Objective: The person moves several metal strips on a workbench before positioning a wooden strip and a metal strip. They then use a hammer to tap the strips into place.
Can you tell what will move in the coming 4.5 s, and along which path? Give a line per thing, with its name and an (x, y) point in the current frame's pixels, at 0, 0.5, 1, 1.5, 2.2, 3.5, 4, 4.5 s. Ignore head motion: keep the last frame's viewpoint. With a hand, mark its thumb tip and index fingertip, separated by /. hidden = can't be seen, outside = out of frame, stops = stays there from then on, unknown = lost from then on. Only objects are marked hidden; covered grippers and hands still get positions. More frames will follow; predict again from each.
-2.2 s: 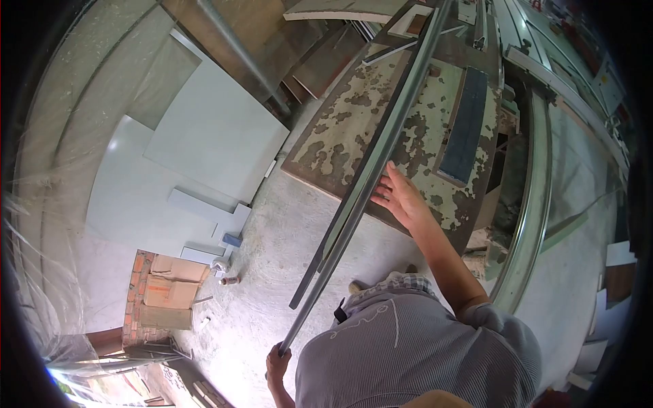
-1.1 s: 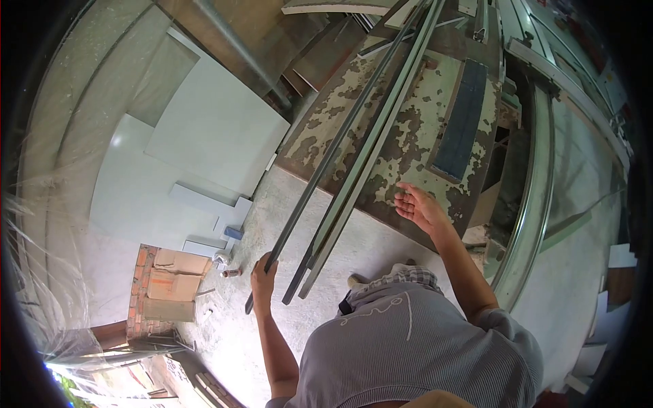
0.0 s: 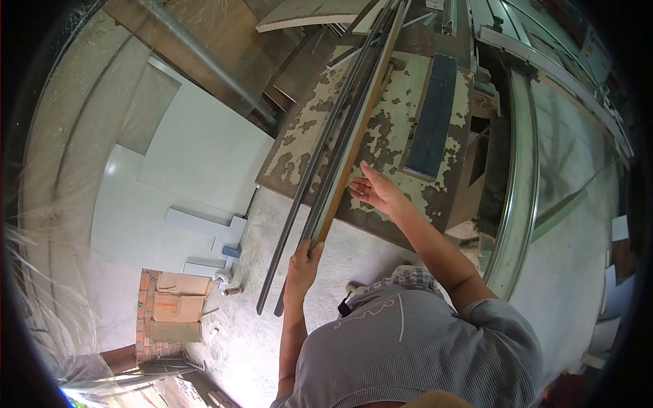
wooden strip with pale green face: (363, 120) (396, 133) (421, 160) (425, 173) (452, 175) (467, 124) (471, 102) (471, 81)
left hand: (320, 244)/(312, 242) (349, 284)/(343, 281) (347, 294)/(343, 294) (359, 303)/(355, 307) (409, 292)/(401, 297) (436, 253)/(440, 225) (450, 213)/(452, 188) (459, 177)/(460, 153)
right hand: (363, 163)/(356, 171) (378, 180)/(368, 189) (390, 208)/(386, 212) (407, 225)/(411, 219) (435, 206)/(452, 184) (458, 148)/(466, 130) (463, 121)/(470, 105) (467, 98)/(472, 85)

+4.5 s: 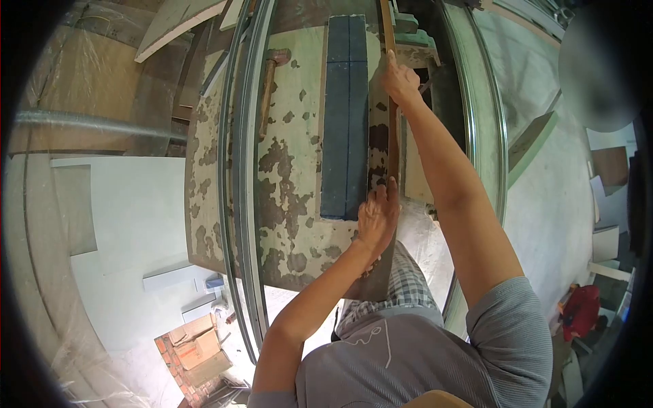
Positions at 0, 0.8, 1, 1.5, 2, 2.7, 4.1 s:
wooden strip with pale green face: (390, 46) (389, 35) (388, 34) (386, 5) (379, 9) (283, 136) (226, 197)
left hand: (396, 209)/(391, 179) (399, 144)/(392, 116) (400, 132)/(393, 105) (405, 107)/(389, 80) (397, 93)/(380, 101) (299, 333)/(300, 323) (269, 315)/(247, 311)
right hand: (389, 74)/(393, 51) (386, 32)/(388, 16) (382, 26)/(386, 10) (380, 13)/(390, 7) (370, 10)/(374, 18) (266, 210)/(273, 180) (298, 263)/(298, 249)

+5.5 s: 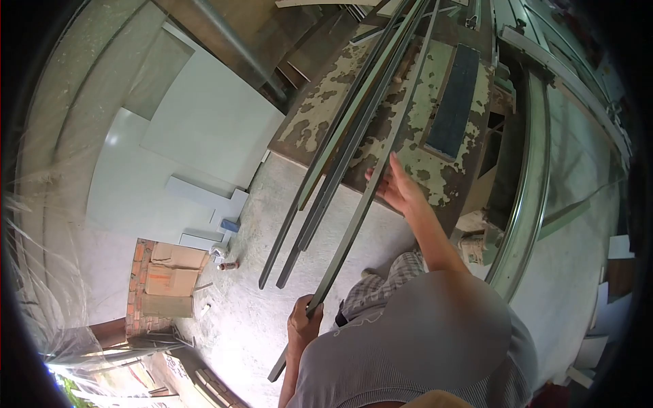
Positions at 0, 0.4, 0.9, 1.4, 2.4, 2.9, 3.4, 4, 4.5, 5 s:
long grey metal strip: (380, 168) (382, 163) (359, 196) (363, 208) (407, 296) (390, 292) (394, 295) (403, 286) (402, 278) (415, 266)
left hand: (320, 306)/(312, 297) (330, 314)/(317, 293) (302, 364)/(301, 360) (261, 401)/(270, 368) (357, 332)/(364, 315) (370, 343)/(373, 344) (372, 358)/(373, 356) (388, 352)/(385, 347) (392, 344)/(385, 340) (419, 316)/(409, 309)
right hand: (393, 153)/(377, 160) (349, 263)/(336, 265) (344, 291)/(331, 288) (281, 367)/(277, 355) outside outside outside outside outside outside

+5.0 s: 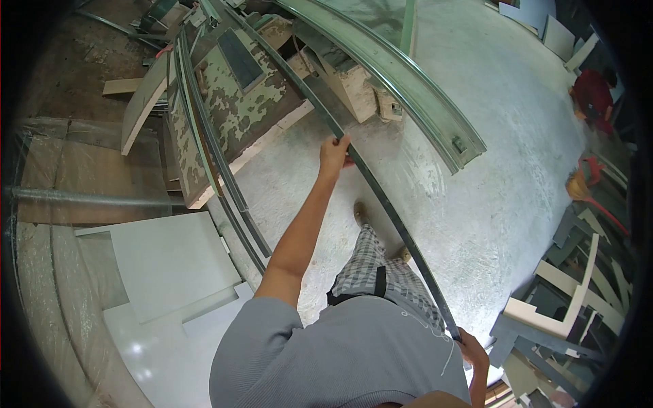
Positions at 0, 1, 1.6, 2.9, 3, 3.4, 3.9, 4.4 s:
long grey metal strip: (352, 151) (321, 106) (290, 73) (260, 45) (258, 40) (258, 26) (253, 19) (248, 15)
left hand: (349, 134)/(344, 144) (304, 71)/(298, 82) (280, 47)/(268, 48) (297, 88)/(306, 94) (292, 79)/(298, 85) (287, 55)/(274, 54) (280, 44)/(270, 44) (268, 32)/(259, 32)
right hand: (448, 343)/(451, 335) (410, 255)/(412, 240) (361, 178)/(366, 170) (279, 63)/(282, 61) (278, 60)/(280, 58) (269, 39)/(269, 39) (263, 32)/(263, 26) (254, 26)/(255, 24)

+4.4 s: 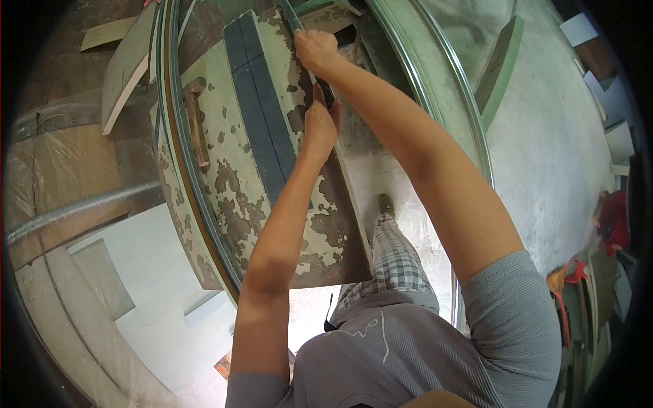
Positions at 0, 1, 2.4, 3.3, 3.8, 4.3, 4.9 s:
long grey metal strip: (293, 22) (282, 27) (274, 32) (281, 242) (303, 290) (319, 309) (303, 295)
left hand: (334, 100)/(313, 82) (291, 33)/(280, 30) (288, 65)/(275, 63) (334, 341)/(326, 330) (337, 404)/(331, 398) (360, 398)/(357, 395) (357, 388)/(355, 385)
right hand: (302, 50)/(304, 42) (268, 15)/(274, 5) (276, 18)/(262, 2) (298, 273)/(303, 241) (313, 313)/(321, 285) (307, 333)/(315, 322) (286, 348)/(293, 339)

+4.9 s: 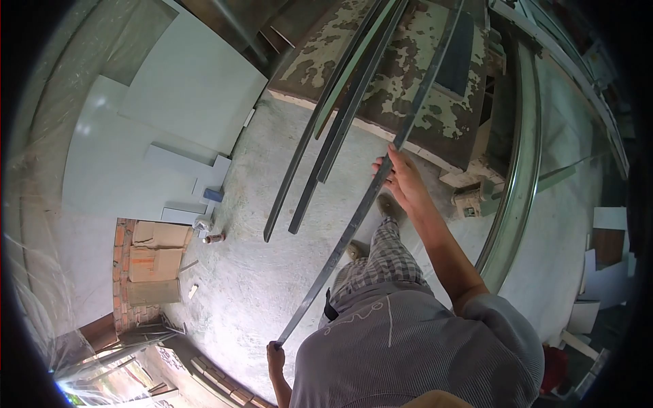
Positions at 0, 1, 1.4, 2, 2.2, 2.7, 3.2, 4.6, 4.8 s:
long grey metal strip: (395, 150) (374, 85) (372, 73) (371, 79) (370, 81) (369, 85) (374, 79) (369, 67) (367, 73)
dark metal strip: (341, 115) (341, 115) (341, 115) (341, 115) (341, 115) (353, 104) (362, 100) (355, 102) (353, 106)
wooden-handled hammer: (406, 16) (406, 16) (406, 16) (406, 16) (411, 15) (431, 13) (442, 4) stops
left hand: (278, 347)/(278, 342) (287, 297)/(283, 286) (288, 261)/(284, 247) (298, 240)/(292, 227) (298, 238)/(292, 226) (298, 230)/(294, 220) (298, 232)/(294, 222) (299, 223)/(280, 210) (300, 224)/(275, 212)
right hand: (394, 146)/(387, 156) (387, 48)/(384, 59) (391, 37)/(386, 42) (405, 26)/(402, 31) (401, 22)/(398, 25) (432, 18)/(432, 20) outside/(467, 5) (397, 29)/(404, 18) (398, 25)/(404, 16)

